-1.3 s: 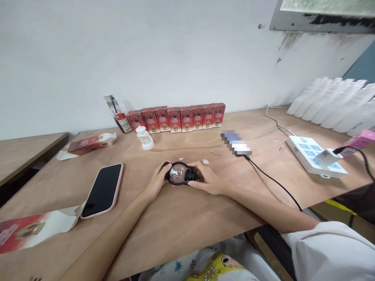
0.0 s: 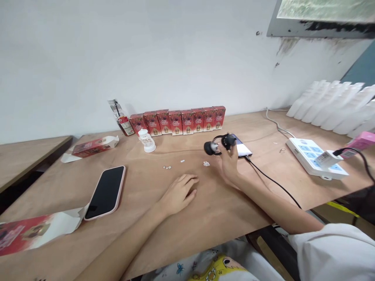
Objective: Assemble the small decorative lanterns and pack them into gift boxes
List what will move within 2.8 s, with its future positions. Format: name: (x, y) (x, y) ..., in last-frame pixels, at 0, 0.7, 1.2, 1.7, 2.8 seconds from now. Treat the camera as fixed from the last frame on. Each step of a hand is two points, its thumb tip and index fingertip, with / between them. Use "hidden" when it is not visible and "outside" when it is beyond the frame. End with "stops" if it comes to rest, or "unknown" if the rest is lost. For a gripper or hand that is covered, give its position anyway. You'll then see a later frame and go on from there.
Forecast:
small black lantern: (219, 145) (219, 145) (216, 147) (207, 153) (181, 164)
left hand: (195, 190)/(200, 180) (194, 191)/(201, 183) (195, 191)/(201, 183) (193, 186)/(193, 174) (181, 171)/(180, 170)
right hand: (220, 145)/(226, 137) (223, 140)/(223, 142) (226, 140)/(218, 143) (207, 153)/(208, 148) (214, 161)/(207, 161)

